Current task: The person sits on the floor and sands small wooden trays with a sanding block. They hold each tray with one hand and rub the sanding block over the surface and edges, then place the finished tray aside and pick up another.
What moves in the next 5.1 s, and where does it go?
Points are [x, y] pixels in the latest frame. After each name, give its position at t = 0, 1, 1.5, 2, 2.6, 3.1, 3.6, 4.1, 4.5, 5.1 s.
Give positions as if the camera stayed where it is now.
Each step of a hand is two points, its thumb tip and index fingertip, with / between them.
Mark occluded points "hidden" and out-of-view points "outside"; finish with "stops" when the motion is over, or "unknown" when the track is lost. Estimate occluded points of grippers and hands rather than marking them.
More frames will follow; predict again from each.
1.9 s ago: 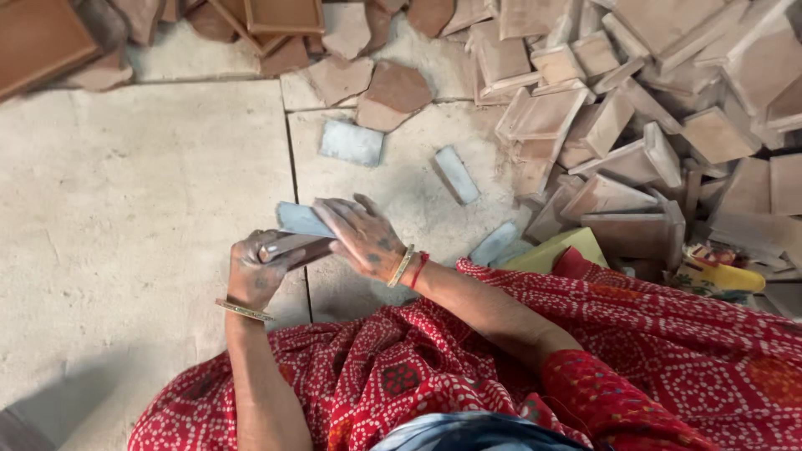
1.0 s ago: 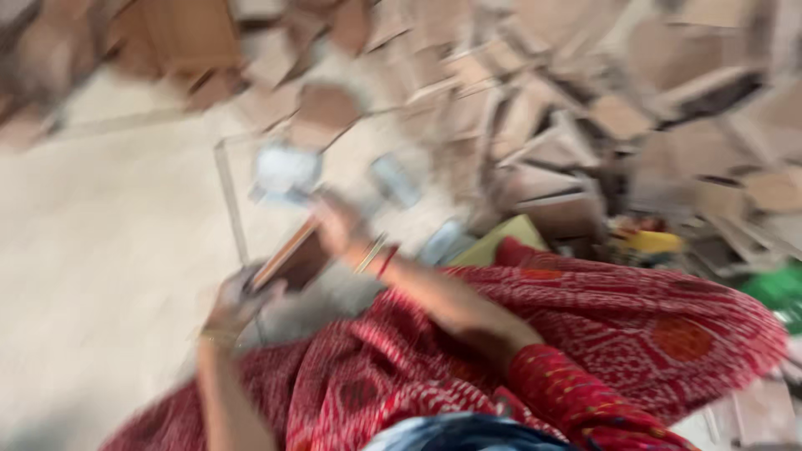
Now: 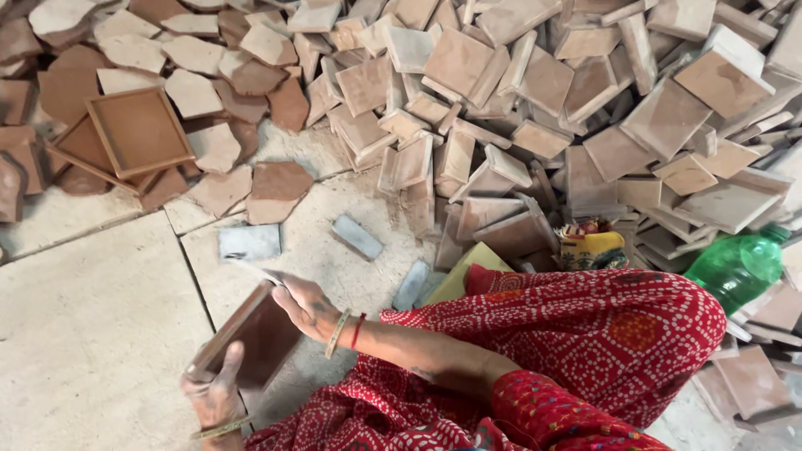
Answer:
brown rectangular wooden tray: [251, 338] [244, 347] [242, 351] [249, 343] [286, 337] [271, 336] [267, 357] [269, 356] [285, 328] [262, 351]
blue-grey sanding block: [257, 272] [273, 291] [290, 299] [295, 283] [207, 331] [268, 291] [242, 310] [229, 321] [291, 250] [255, 280]
left hand: [236, 348]/[229, 344] [231, 370]/[221, 361] [183, 363]/[159, 338] [217, 347]/[201, 333] [263, 341]/[258, 339] [262, 343]/[253, 330] [258, 363]/[247, 337] [260, 368]/[246, 347] [264, 370]/[262, 344] [253, 345]/[245, 335]
right hand: [275, 287]/[266, 276] [283, 296]/[278, 303] [297, 300]/[295, 288] [310, 280]/[301, 266] [245, 348]/[226, 309] [291, 293]/[278, 275] [247, 317]/[250, 306] [244, 329]/[240, 313] [282, 257]/[273, 250] [256, 293]/[256, 271]

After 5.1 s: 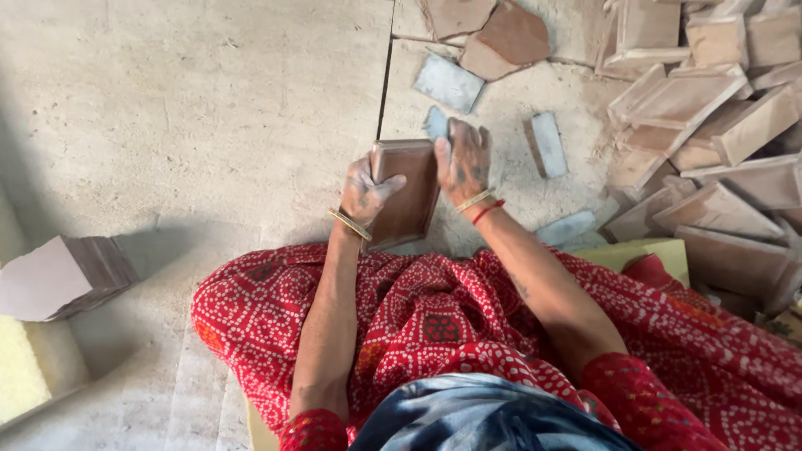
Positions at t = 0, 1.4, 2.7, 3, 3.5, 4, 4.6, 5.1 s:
brown rectangular wooden tray: [403, 192] [399, 190] [388, 189] [375, 191] [386, 171] [402, 166] [402, 167] [411, 165]
blue-grey sanding block: [437, 127] [402, 135] [369, 150] [388, 142] [451, 152] [447, 174] [431, 153] [447, 154]
left hand: [401, 182]/[398, 170] [377, 198]/[379, 173] [375, 193]/[374, 189] [371, 188]/[364, 173] [347, 133]/[345, 155] [386, 123]/[377, 111] [390, 124]/[382, 119] [396, 122]/[397, 122]
right hand: [433, 139]/[441, 120] [424, 137]/[417, 140] [374, 149]/[380, 148] [398, 134]/[402, 133] [458, 145]/[463, 144] [447, 182]/[453, 184] [432, 153]/[432, 153] [448, 159]/[431, 147]

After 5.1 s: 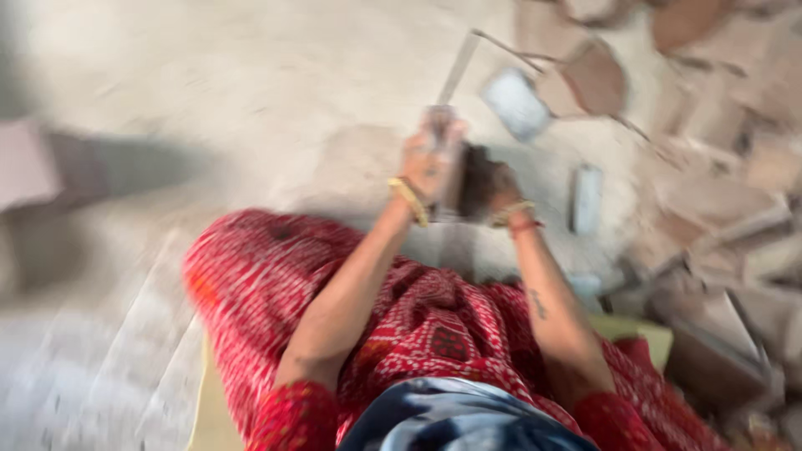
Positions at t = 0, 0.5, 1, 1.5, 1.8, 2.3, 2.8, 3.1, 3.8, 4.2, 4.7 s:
brown rectangular wooden tray: [454, 175] [424, 114] [125, 25] [135, 64] stops
brown rectangular wooden tray: outside outside outside outside outside outside outside [505, 87] [487, 161] [467, 173] [439, 165]
blue-grey sanding block: [476, 169] [528, 185] [515, 196] [511, 204] [506, 197] [477, 214] [469, 210] [472, 200] [563, 179] [440, 144] [446, 145]
left hand: [457, 126]/[452, 125] [397, 78]/[388, 75] [101, 47]/[134, 50] [216, 19]/[233, 27] [355, 35]/[353, 41] outside outside [444, 107]/[444, 91] [449, 155]/[458, 133] [450, 171]/[451, 158] [451, 162]/[457, 143]
right hand: [476, 174]/[463, 156] [526, 166]/[521, 169] [509, 181]/[511, 185] [506, 190]/[508, 201] [487, 197]/[496, 201] [471, 204]/[478, 215] [465, 202]/[473, 213] [468, 194]/[476, 206] [556, 178]/[553, 171] [451, 157]/[458, 123] [473, 150]/[461, 121]

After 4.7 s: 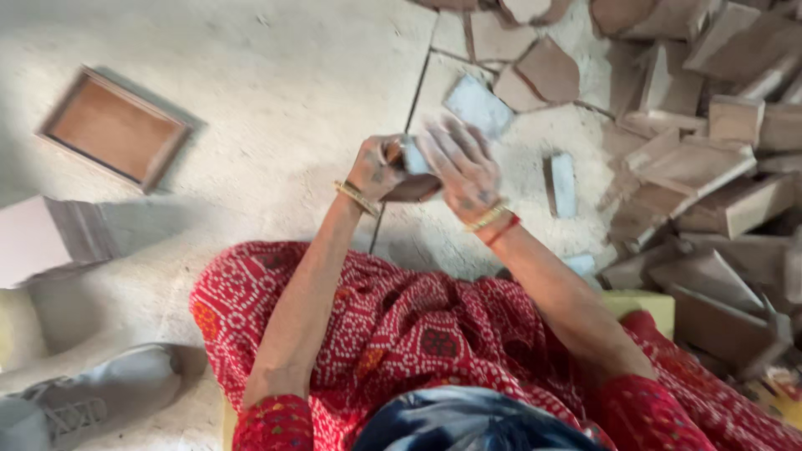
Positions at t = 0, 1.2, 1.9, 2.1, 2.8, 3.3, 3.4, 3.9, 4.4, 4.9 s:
brown rectangular wooden tray: [411, 175] [413, 164] [415, 168] [405, 165] [384, 169] [385, 172] [385, 172] [392, 173] stops
blue-grey sanding block: [417, 155] [439, 154] [467, 162] stops
left hand: [428, 171]/[431, 153] [424, 164]/[420, 144] [427, 163]/[424, 148] [408, 160]/[410, 133] [387, 141]/[387, 126] [390, 142]/[389, 130] [388, 141]/[390, 128] [391, 147]/[392, 144] [385, 152]/[390, 152] [391, 141]/[391, 140]
right hand: [444, 156]/[426, 131] [459, 147]/[438, 130] [469, 156]/[471, 151] [467, 153]/[474, 148] [469, 158]/[474, 152] stops

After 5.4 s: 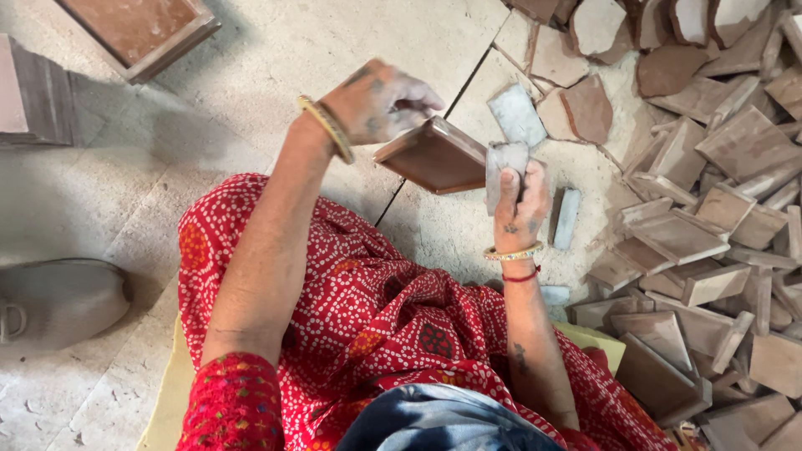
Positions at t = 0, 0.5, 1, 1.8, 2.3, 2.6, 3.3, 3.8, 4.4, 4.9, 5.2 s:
brown rectangular wooden tray: [435, 155] [443, 154] [456, 152] [468, 143] [454, 158] [441, 166] [441, 175] [433, 172] [412, 175] [424, 167] [422, 169]
blue-grey sanding block: [506, 174] [510, 166] [524, 148] [527, 143] [519, 176] [484, 162] [490, 161] [463, 145] [427, 134] [382, 138] [465, 148]
left hand: [425, 113]/[438, 111] [443, 112]/[441, 106] [464, 107]/[462, 78] [489, 95]/[478, 67] [458, 144]/[453, 128] [455, 151]/[453, 141] [457, 173]/[456, 153] [443, 175]/[440, 162] [424, 178]/[421, 169] [414, 164]/[417, 153] [423, 168]/[424, 149]
right hand: [508, 169]/[513, 165] [511, 159]/[517, 161] [524, 150]/[540, 149] [529, 148]/[539, 144] [525, 179]/[530, 181] [485, 165]/[494, 162] [489, 161]/[496, 162] [475, 142]/[472, 134] [420, 130]/[428, 126] [394, 143]/[403, 139] [473, 134]/[464, 145]

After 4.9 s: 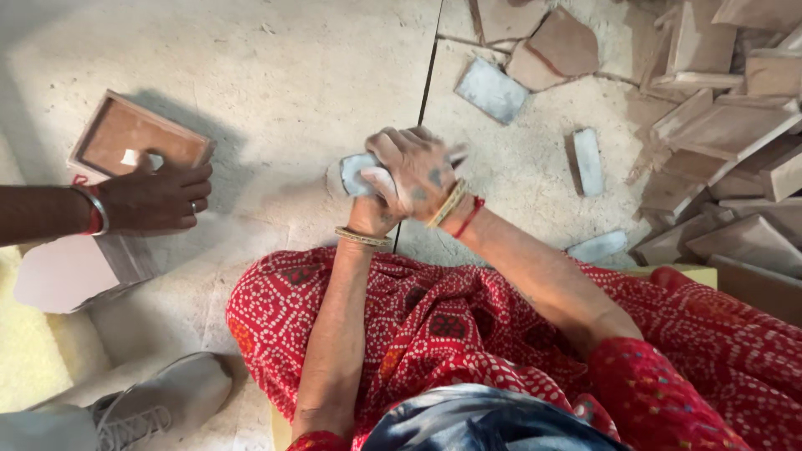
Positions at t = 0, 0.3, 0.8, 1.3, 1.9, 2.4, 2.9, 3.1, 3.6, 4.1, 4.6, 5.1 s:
brown rectangular wooden tray: [414, 178] [410, 181] [420, 195] [421, 187] [432, 178] [423, 189] [419, 187] [433, 179] [439, 194] [430, 180] [456, 170] [464, 197]
blue-grey sanding block: [360, 174] [447, 142] [418, 175] [450, 151] [481, 129] [450, 156] [448, 151] [408, 168] [403, 188] [388, 184] [514, 118] [479, 168]
left hand: [402, 180]/[403, 167] [411, 181]/[405, 163] [422, 205]/[416, 192] [418, 193]/[413, 182] [428, 191]/[420, 182] [414, 205]/[415, 195] [402, 200]/[406, 187] [412, 193]/[416, 182] [414, 201]/[418, 199] [407, 195]/[412, 184] [430, 216]/[423, 188] [461, 212]/[461, 194]
right hand: [369, 174]/[381, 164] [446, 128]/[446, 139] [418, 156]/[419, 157] [435, 137]/[429, 139] [481, 116]/[453, 137] [459, 144]/[445, 159] [452, 143]/[444, 151] [419, 168]/[408, 153] [424, 186]/[407, 167] [407, 178]/[400, 158] [521, 112]/[504, 134] [479, 155]/[476, 155]

